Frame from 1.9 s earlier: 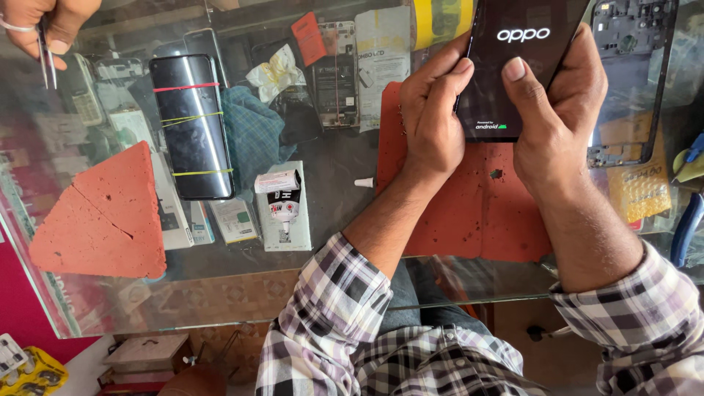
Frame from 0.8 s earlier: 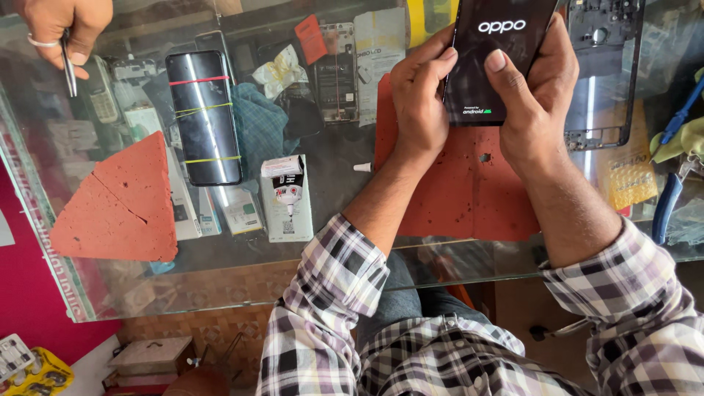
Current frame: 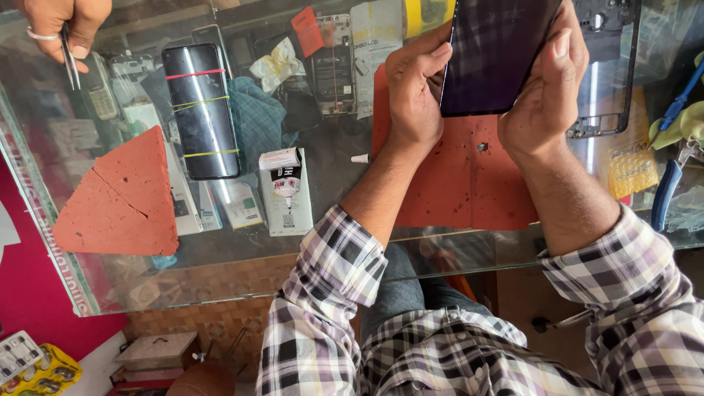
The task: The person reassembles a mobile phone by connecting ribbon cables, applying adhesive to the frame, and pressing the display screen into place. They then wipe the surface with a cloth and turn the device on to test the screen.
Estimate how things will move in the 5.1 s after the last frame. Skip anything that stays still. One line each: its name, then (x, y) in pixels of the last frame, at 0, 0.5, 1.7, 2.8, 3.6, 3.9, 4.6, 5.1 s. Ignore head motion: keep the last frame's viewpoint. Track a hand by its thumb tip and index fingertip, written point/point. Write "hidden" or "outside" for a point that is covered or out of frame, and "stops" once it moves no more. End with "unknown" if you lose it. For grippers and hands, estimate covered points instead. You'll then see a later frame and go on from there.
left hand: (440, 57)/(458, 24) (440, 55)/(458, 28) (436, 49)/(453, 16) (435, 27)/(447, 56) (432, 34)/(457, 49) (434, 34)/(465, 16) (439, 39)/(465, 15) (437, 39)/(460, 15)
right hand: (564, 37)/(515, 17) (558, 37)/(511, 31) (530, 39)/(510, 14) (505, 52)/outside (508, 52)/outside (507, 50)/outside stops

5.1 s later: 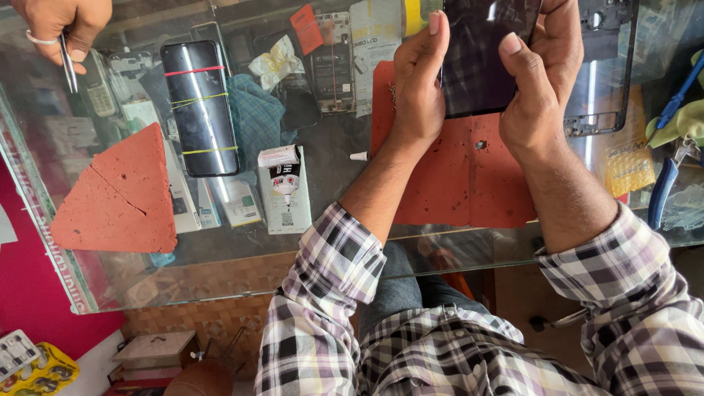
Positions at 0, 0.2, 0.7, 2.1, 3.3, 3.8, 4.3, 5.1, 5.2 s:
left hand: (439, 37)/(463, 13) (433, 41)/(457, 15) (433, 26)/(470, 36) (436, 21)/(466, 33) (438, 25)/(437, 41) (446, 27)/(451, 59) (450, 21)/(466, 57) (496, 42)/(495, 31) (489, 58)/(492, 37)
right hand: (509, 43)/outside (509, 44)/outside (507, 40)/outside (508, 38)/outside (497, 29)/outside (507, 29)/outside (510, 27)/outside (514, 33)/(520, 1) (524, 28)/(519, 6)

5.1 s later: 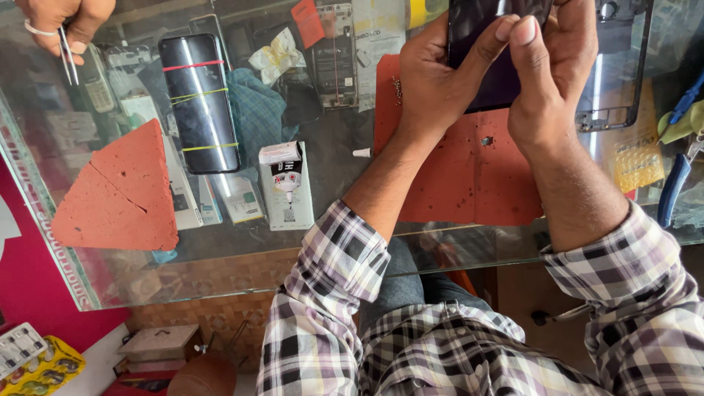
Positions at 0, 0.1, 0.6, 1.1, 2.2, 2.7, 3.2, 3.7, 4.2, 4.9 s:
left hand: (504, 37)/(503, 24) (496, 53)/(499, 30) (450, 42)/(454, 11) (485, 30)/(492, 39) (448, 37)/(460, 4) (448, 33)/outside (437, 20)/(462, 52) (442, 28)/(472, 20) (452, 37)/(459, 4) (458, 27)/outside
right hand: (523, 26)/outside (535, 21)/outside (577, 14)/(534, 22) (493, 33)/outside (553, 26)/(521, 8) (549, 25)/(521, 7) (545, 28)/(522, 4) (547, 27)/(525, 6) (539, 27)/(524, 5) (527, 41)/outside

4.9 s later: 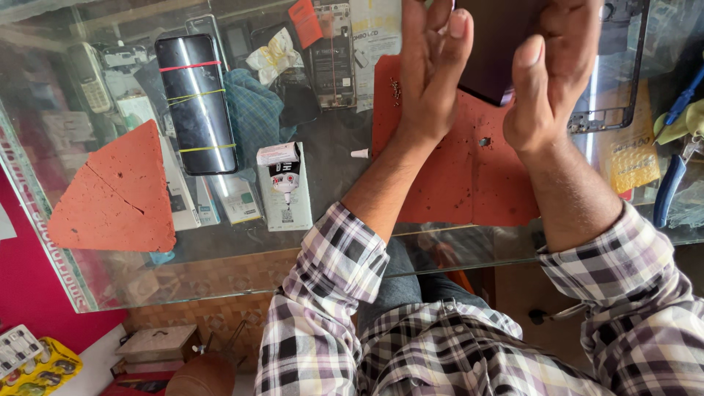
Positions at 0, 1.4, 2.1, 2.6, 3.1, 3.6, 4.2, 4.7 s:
Oppo smartphone with open back: (493, 31) (502, 47) (498, 54) (518, 93) (513, 129) (463, 153) (466, 146) (468, 143)
green toothbrush: hidden hidden hidden hidden outside outside outside (541, 147)
left hand: (457, 26)/outside (488, 24)/(504, 40) (485, 23)/(496, 41) (508, 63)/(518, 34) (519, 95)/(503, 91) (468, 130)/(458, 92) (484, 175)/(465, 123) (486, 173)/(474, 123)
right hand: (527, 40)/outside (557, 19)/(551, 11) outside/(592, 21) (673, 26)/(627, 18) outside outside outside (535, 153)/(508, 111)

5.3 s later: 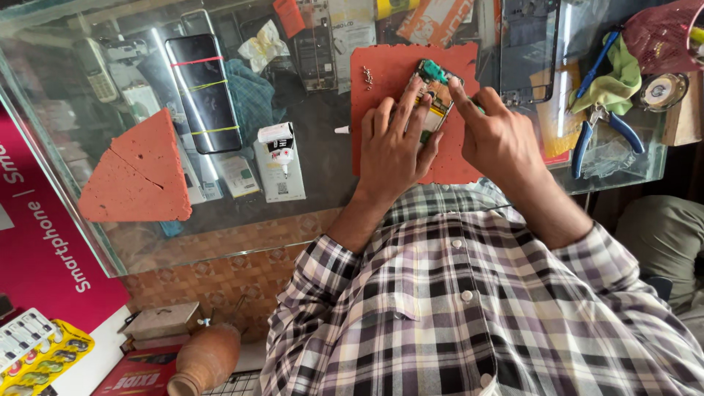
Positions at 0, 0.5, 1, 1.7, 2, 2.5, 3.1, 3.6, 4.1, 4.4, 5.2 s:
green toothbrush: (473, 99) (470, 102) (483, 112) (469, 97) (471, 98) (501, 120) (458, 117) (467, 103) (480, 102) (484, 106) (482, 117)
left hand: (439, 132)/(424, 95) (439, 132)/(425, 96) (438, 132)/(427, 97) (438, 131)/(426, 95) (437, 133)/(426, 97) (438, 131)/(419, 92) (442, 132)/(403, 86) (438, 128)/(416, 84) (439, 127)/(410, 81) stops
right hand: (470, 115)/(449, 80) (469, 117)/(448, 81) (480, 126)/(456, 94) (466, 105)/(447, 66) (461, 105)/(442, 75) (502, 137)/(477, 98) (451, 128)/(430, 94) (458, 113)/(439, 78) (478, 113)/(462, 76) (481, 120)/(462, 81) (471, 133)/(463, 87)

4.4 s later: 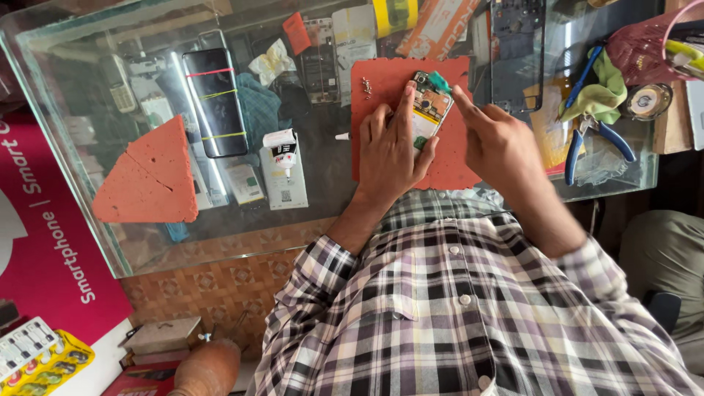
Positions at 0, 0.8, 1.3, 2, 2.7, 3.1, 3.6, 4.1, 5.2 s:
green toothbrush: (476, 112) (475, 124) (477, 129) (486, 121) (467, 121) (469, 114) (476, 108) (476, 122) (486, 143)
left hand: (434, 135)/(406, 90) (435, 136)/(407, 89) (436, 138)/(423, 97) (436, 136)/(423, 95) (437, 145)/(426, 107) (440, 146)/(431, 104) (434, 145)/(425, 103) (433, 144)/(424, 103) (440, 144)/(417, 94)
right hand: (475, 127)/(456, 91) (467, 141)/(457, 97) (468, 145)/(460, 102) (484, 137)/(471, 96) (464, 135)/(450, 98) (462, 122)/(446, 83) (474, 120)/(453, 84) (468, 134)/(453, 102) (480, 153)/(459, 123)

